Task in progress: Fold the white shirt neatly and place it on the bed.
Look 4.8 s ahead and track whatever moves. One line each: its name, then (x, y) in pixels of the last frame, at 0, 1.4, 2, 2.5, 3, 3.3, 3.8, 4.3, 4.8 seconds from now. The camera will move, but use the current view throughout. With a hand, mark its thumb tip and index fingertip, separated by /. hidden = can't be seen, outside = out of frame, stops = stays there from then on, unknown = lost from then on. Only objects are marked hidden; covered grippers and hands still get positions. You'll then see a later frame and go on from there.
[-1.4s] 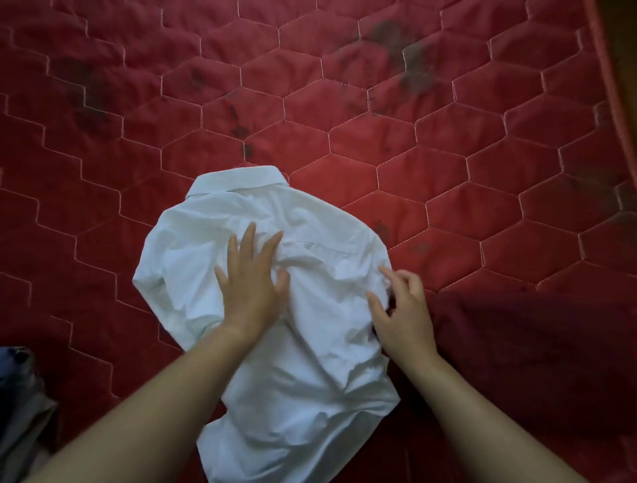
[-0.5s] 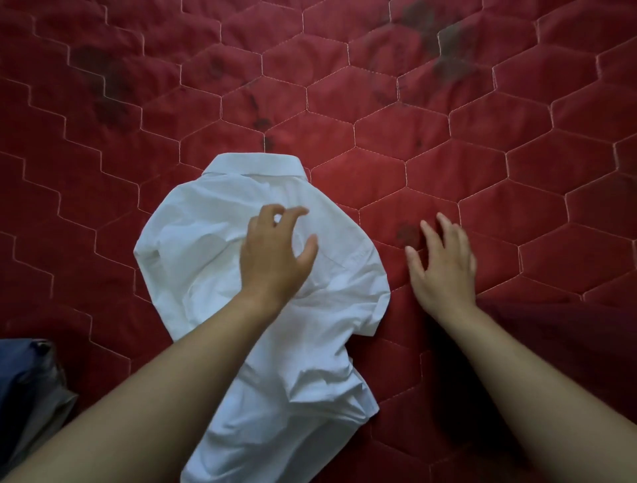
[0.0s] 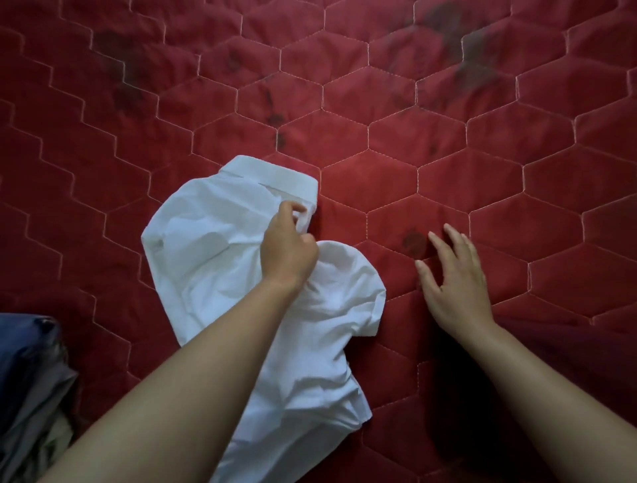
white long-sleeved shirt: (279, 314) (168, 366) hidden hidden hidden hidden hidden hidden hidden
left hand: (299, 235)/(302, 209) (43, 326)/(42, 328) unknown
right hand: (419, 261)/(430, 231) (118, 262)/(107, 246) unknown

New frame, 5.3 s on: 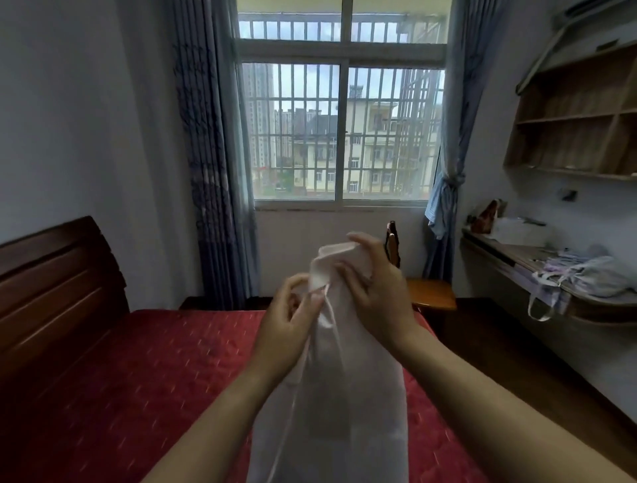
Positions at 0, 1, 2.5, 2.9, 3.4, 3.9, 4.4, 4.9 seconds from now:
white long-sleeved shirt: (338, 393) (411, 433) outside (353, 441) outside outside outside outside
left hand: (321, 293)/(320, 285) (368, 429)/(367, 406) outside (313, 367)/(304, 369) outside outside outside outside
right hand: (337, 265)/(348, 234) (413, 299)/(419, 273) (470, 388)/(467, 366) (376, 337)/(386, 321) outside outside outside (300, 475)/(304, 460)

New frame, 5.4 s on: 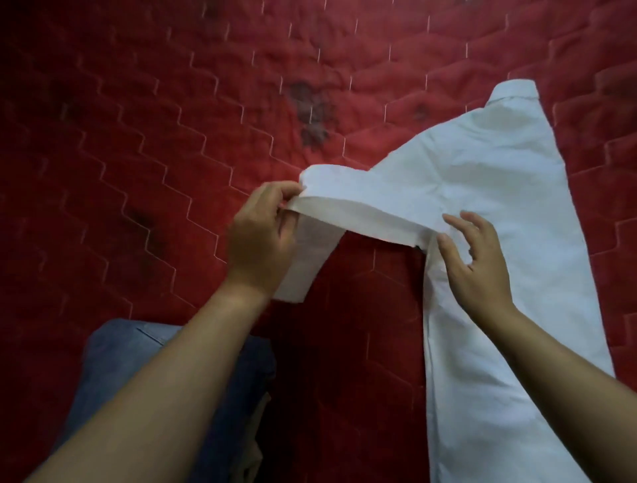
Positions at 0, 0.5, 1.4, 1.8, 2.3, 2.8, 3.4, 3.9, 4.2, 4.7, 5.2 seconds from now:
white long-sleeved shirt: (498, 254) (469, 223) (424, 215) (451, 219) (485, 286) (485, 286) (485, 286) (485, 286) (485, 286) (430, 217) (488, 282)
left hand: (289, 204)/(299, 190) (265, 240)/(260, 221) (207, 261)/(154, 244) (271, 225)/(268, 210) (311, 249)/(312, 220) (436, 305)/(422, 291) (467, 350)/(471, 310) (311, 263)/(303, 247) (210, 245)/(213, 236) (213, 244)/(203, 250) (377, 253)/(362, 256)
right hand: (442, 233)/(442, 214) (345, 226)/(356, 203) (301, 257)/(309, 226) (334, 248)/(348, 218) (373, 241)/(391, 212) (545, 322)/(566, 301) (543, 352)/(559, 320) (359, 269)/(370, 239) (298, 253)/(313, 224) (299, 249)/(310, 219) (485, 313)/(497, 284)

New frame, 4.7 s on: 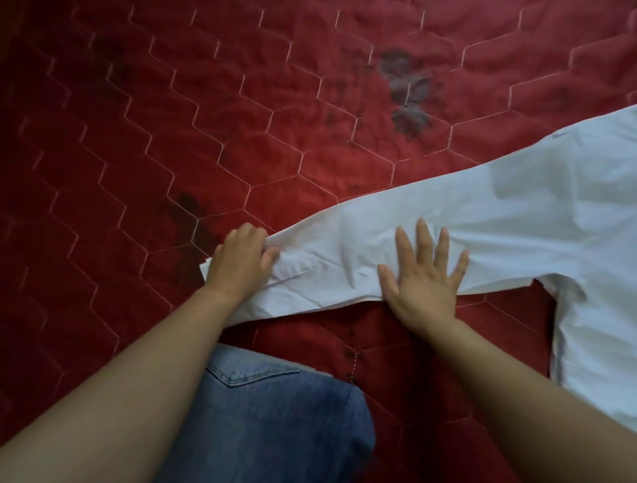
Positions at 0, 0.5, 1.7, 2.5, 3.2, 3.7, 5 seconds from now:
white long-sleeved shirt: (567, 239) outside outside (632, 380) (632, 380) (603, 336) (514, 290)
left hand: (276, 246)/(264, 251) (551, 297)/(527, 299) outside outside (618, 302)/(596, 269) (592, 234)/(567, 206) (621, 204)/(627, 160)
right hand: (384, 262)/(400, 226) outside outside outside outside outside outside

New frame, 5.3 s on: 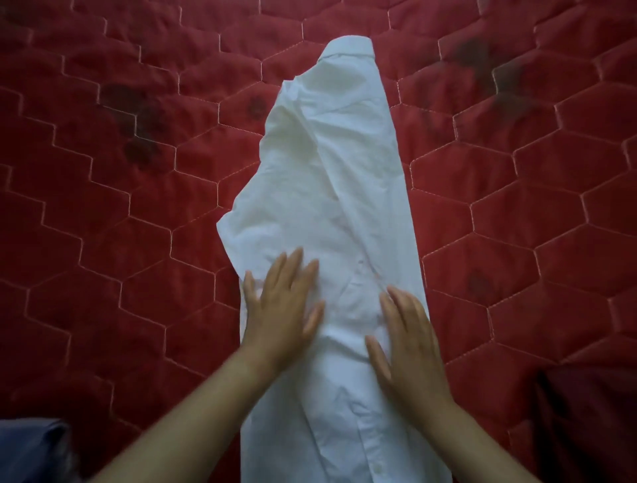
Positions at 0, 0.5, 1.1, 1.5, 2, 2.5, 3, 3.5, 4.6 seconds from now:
white long-sleeved shirt: (333, 269) (333, 269) (333, 269) (345, 296) (340, 244) (337, 269) (338, 391) (343, 364) (333, 377)
left hand: (322, 299)/(315, 257) (344, 432)/(320, 384) outside/(255, 449) outside (252, 367)/(233, 321) (273, 397)/(255, 351) (305, 476)/(281, 420) (330, 421)/(320, 395) outside/(315, 455)
right hand: (368, 335)/(381, 296) (398, 458)/(411, 404) outside/(441, 455) outside (492, 337)/(505, 282) (399, 388)/(412, 331) (405, 448)/(418, 389) (382, 403)/(393, 369) outside/(379, 436)

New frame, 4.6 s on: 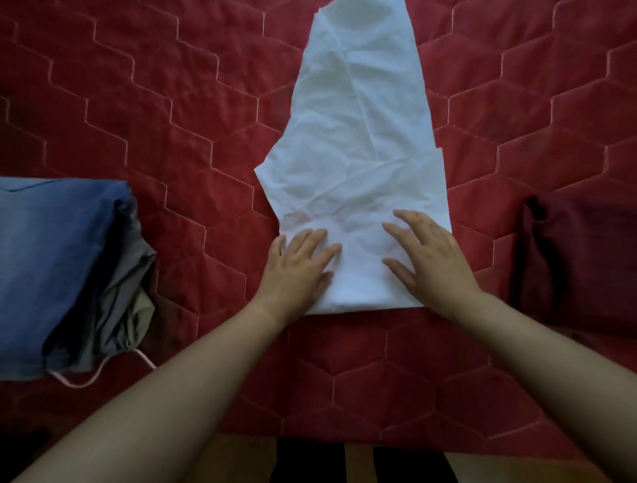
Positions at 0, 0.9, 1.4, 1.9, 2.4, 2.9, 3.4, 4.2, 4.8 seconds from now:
white long-sleeved shirt: (358, 179) (369, 181) (358, 159) (360, 164) (359, 145) (361, 155) (387, 189) (350, 190) (353, 208)
left hand: (327, 276)/(334, 245) (295, 282)/(307, 263) (327, 226)/(337, 197) (312, 178)/(308, 152) (347, 214)/(351, 190) (308, 257)/(322, 229) (305, 200)/(300, 199) (317, 180)/(292, 155) (312, 181)/(291, 157)
right hand: (387, 262)/(390, 228) (460, 277)/(453, 263) (377, 200)/(373, 176) (393, 151)/(397, 144) (381, 179)/(388, 152) (399, 245)/(399, 219) (442, 191)/(436, 165) (377, 166)/(395, 134) (389, 188)/(410, 168)

